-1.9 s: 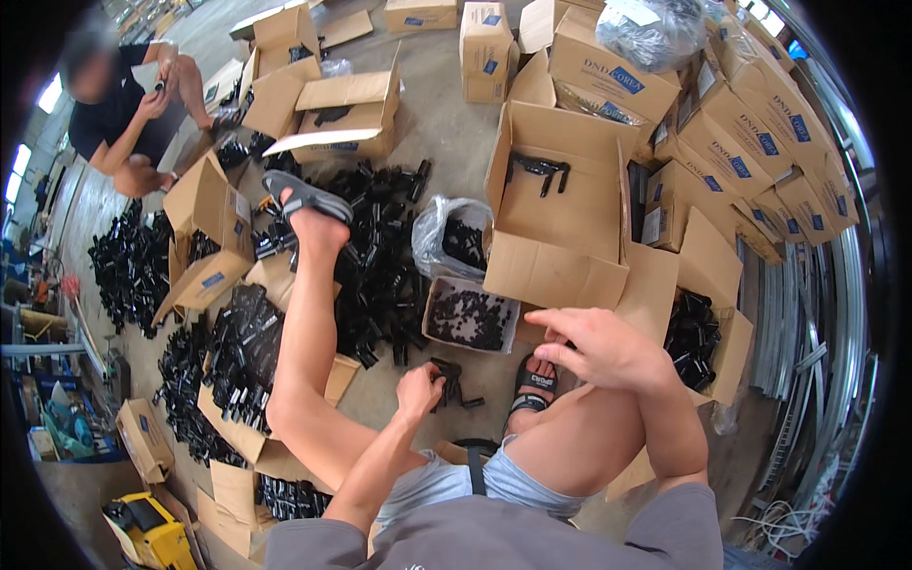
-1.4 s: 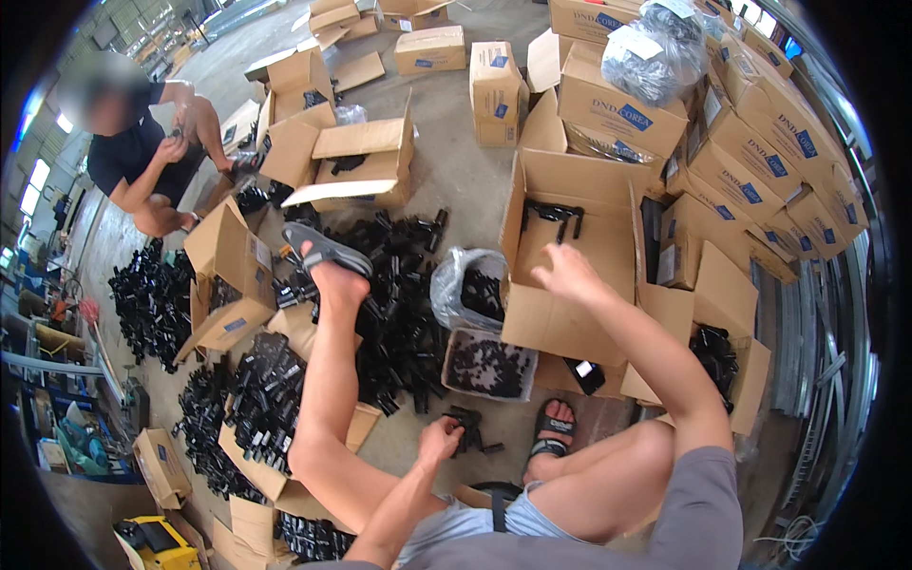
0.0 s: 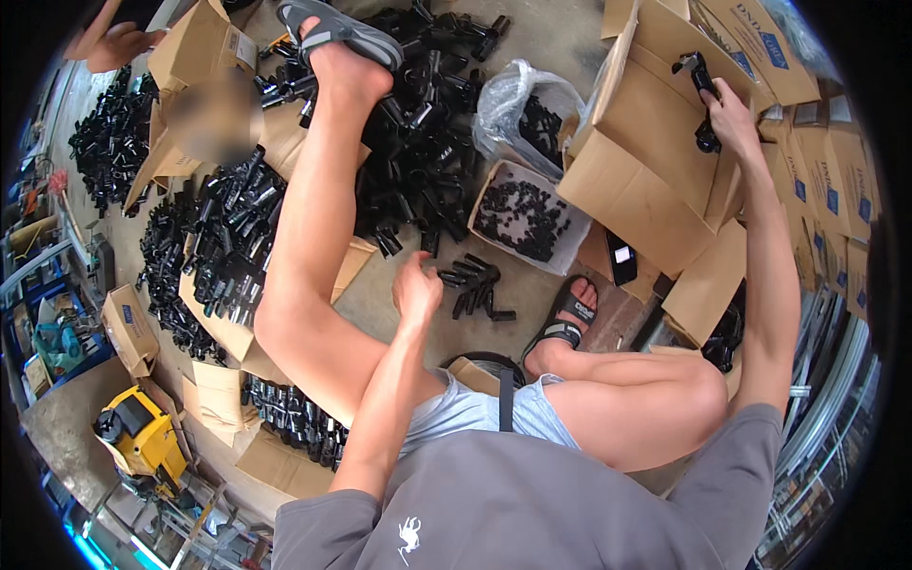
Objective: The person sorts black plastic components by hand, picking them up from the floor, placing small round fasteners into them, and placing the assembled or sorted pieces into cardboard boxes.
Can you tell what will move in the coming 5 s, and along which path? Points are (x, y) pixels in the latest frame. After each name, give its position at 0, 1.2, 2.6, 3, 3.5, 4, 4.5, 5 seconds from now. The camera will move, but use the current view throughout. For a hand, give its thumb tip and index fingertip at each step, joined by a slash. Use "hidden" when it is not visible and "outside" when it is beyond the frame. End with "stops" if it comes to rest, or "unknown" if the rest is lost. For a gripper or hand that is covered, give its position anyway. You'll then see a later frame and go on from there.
black hinged plastic component with lever: hidden hidden (478, 244) (477, 245) (477, 251) (474, 242) (453, 230) (451, 231)
bunch of black plastic components: (705, 100) (532, 297) (525, 307) stops
left hand: (435, 269)/(430, 256) (497, 319)/(495, 316) (477, 275)/(476, 255) (479, 277)/(476, 262) (475, 290)/(473, 272) (462, 258)/(456, 220) (443, 229)/(429, 195) (437, 225)/(428, 195)
right hand: (706, 94)/(709, 91) (536, 285)/(542, 282) (485, 257)/(490, 234) (483, 260)/(491, 237) (484, 264)/(490, 242) (480, 246)/(476, 239) (467, 233)/(462, 227) (545, 125)/(546, 122)

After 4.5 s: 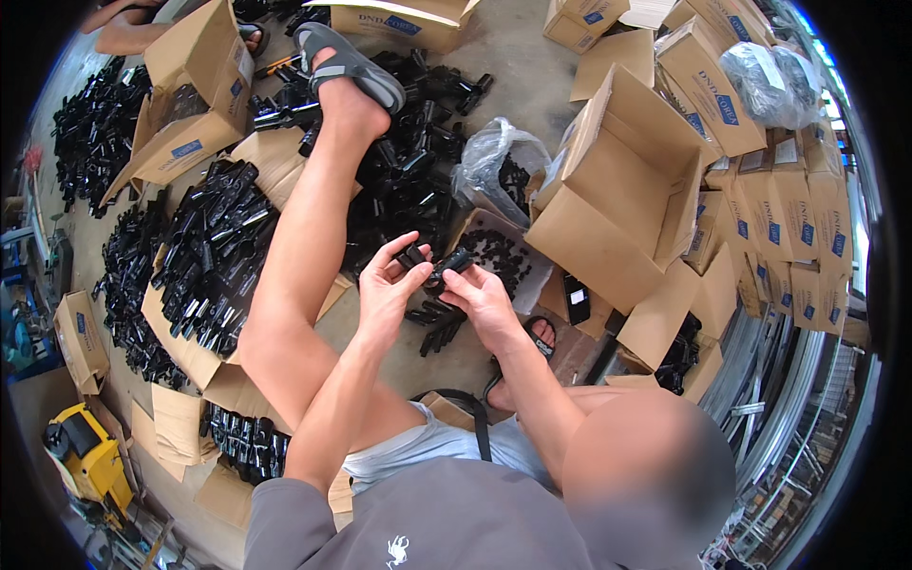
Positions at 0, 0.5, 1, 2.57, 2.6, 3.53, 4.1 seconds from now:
black hinged plastic component with lever: (436, 268) (433, 269) (419, 266) (476, 326) (484, 329) (508, 358) (488, 339)
left hand: (428, 266)/(414, 234) (421, 263)/(411, 234) (403, 257)/(397, 235) (460, 350)/(416, 295) (468, 356)/(428, 302) (495, 403)/(501, 381) (482, 372)/(466, 323)
right hand: (450, 271)/(442, 266) (513, 174)/(513, 171) (504, 172)/(504, 164) (502, 324)/(503, 307) (506, 324)/(506, 308) (518, 340)/(509, 328) (518, 338)/(494, 338)

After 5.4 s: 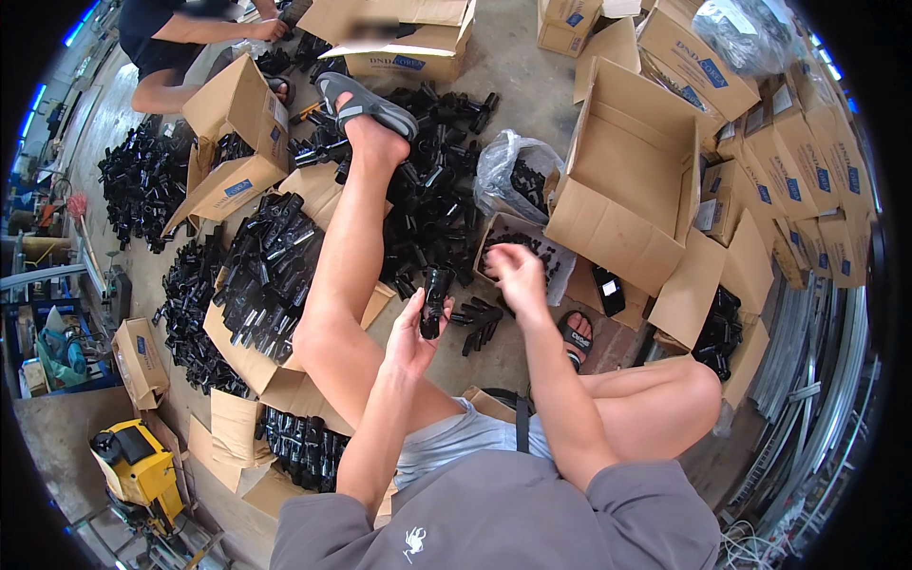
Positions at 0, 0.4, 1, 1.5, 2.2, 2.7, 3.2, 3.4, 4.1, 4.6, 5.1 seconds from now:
black hinged plastic component with lever: (433, 301) (452, 305) (450, 328) (413, 246) (433, 263) (442, 259) (427, 274) (424, 266) (431, 274) stops
small round black fastener: hidden hidden hidden (456, 245) (455, 268) hidden hidden hidden hidden hidden hidden
left hand: (419, 292)/(432, 288) (435, 300)/(446, 299) (429, 310)/(433, 301) (410, 269)/(392, 245) (429, 288)/(403, 266) (432, 286)/(406, 262) (416, 300)/(392, 273) (418, 298)/(396, 273) (428, 299)/(400, 274) (428, 295)/(400, 272) (440, 305)/(409, 277)
right hand: (493, 258)/(494, 251) (523, 249)/(523, 243) (519, 249)/(520, 246) (465, 255)/(460, 242) (461, 275)/(458, 260) (470, 284)/(468, 262) (453, 293)/(460, 274) (455, 292)/(460, 275) (463, 286)/(462, 275) (464, 295)/(464, 277) (468, 298)/(465, 282)

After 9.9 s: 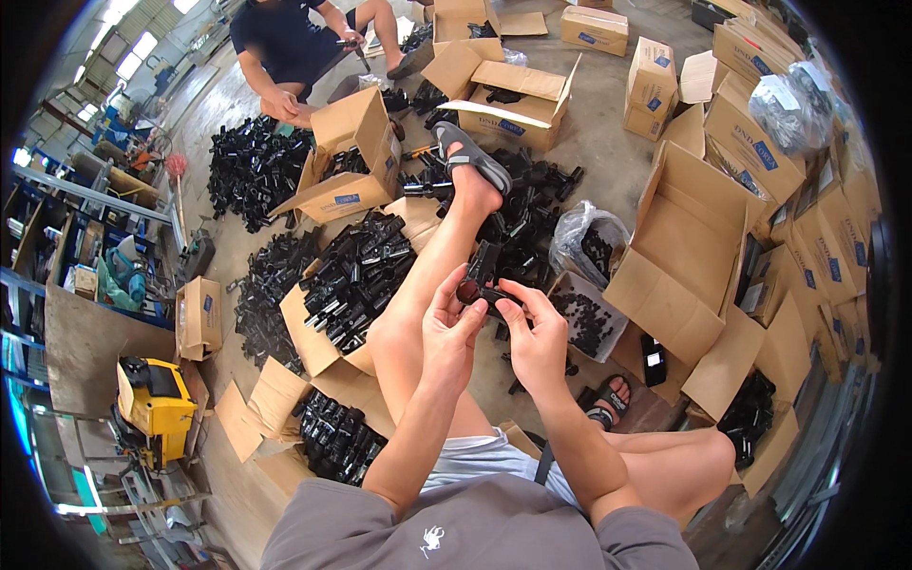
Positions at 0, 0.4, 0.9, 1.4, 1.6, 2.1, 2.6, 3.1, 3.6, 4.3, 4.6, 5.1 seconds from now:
black hinged plastic component with lever: (480, 279) (481, 283) (496, 313) (499, 335) (499, 321) (509, 323) (499, 320) (489, 285) (483, 278) (507, 294) (542, 310) (531, 304)
left hand: (483, 304)/(463, 267) (480, 303)/(467, 275) (500, 309)/(506, 279) (501, 326)/(510, 309) (502, 316)/(509, 298) (505, 322)/(508, 304) (504, 310)/(507, 292) (471, 276)/(473, 263) (455, 277)/(458, 261) (492, 309)/(468, 271) (524, 334)/(512, 296) (530, 328)/(525, 279)
right hand: (501, 300)/(505, 283) (497, 314)/(499, 287) (519, 333)/(516, 315) (518, 351)/(512, 339) (525, 332)/(519, 322) (608, 246)/(607, 245) (596, 245)/(598, 244) (575, 234)/(577, 232) (510, 291)/(514, 281) (529, 301)/(530, 292) (550, 311)/(549, 299) (556, 291)/(541, 286)

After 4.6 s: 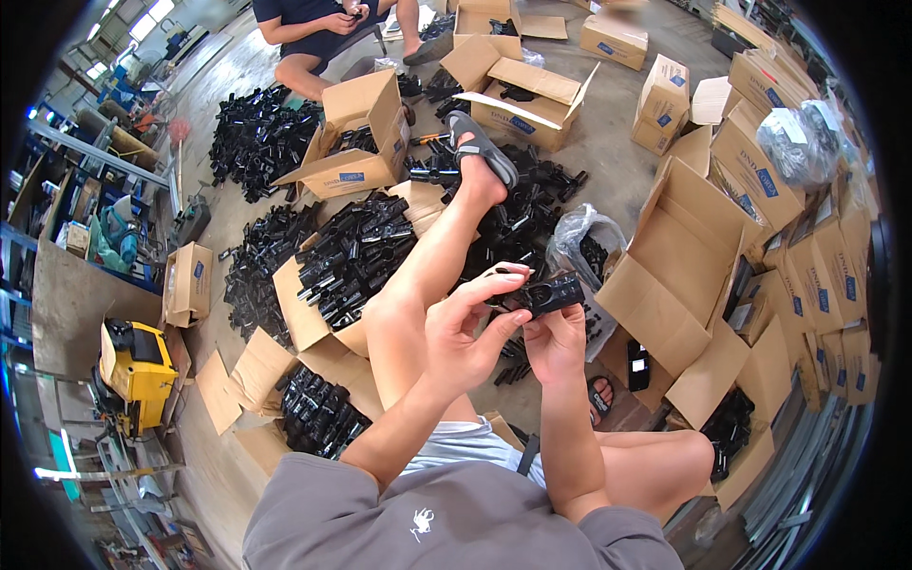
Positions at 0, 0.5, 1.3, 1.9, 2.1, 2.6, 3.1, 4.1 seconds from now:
black hinged plastic component with lever: (542, 296) (529, 292) (470, 317) (487, 320) (489, 320) (504, 288) (508, 285) (512, 285)
left hand: (523, 317)/(516, 278) (527, 314)/(527, 266) (463, 310)/(477, 310) (475, 316)/(485, 313) (477, 313)/(485, 310) (488, 282)/(494, 273) (500, 287)/(499, 270) (502, 295)/(500, 276)
right hand: (548, 300)/(547, 288) (553, 283)/(539, 277) (542, 292)/(548, 291) (570, 318)/(568, 318) (567, 308)/(567, 310) (533, 280)/(531, 278) (520, 287)/(522, 282) (522, 294)/(523, 294)

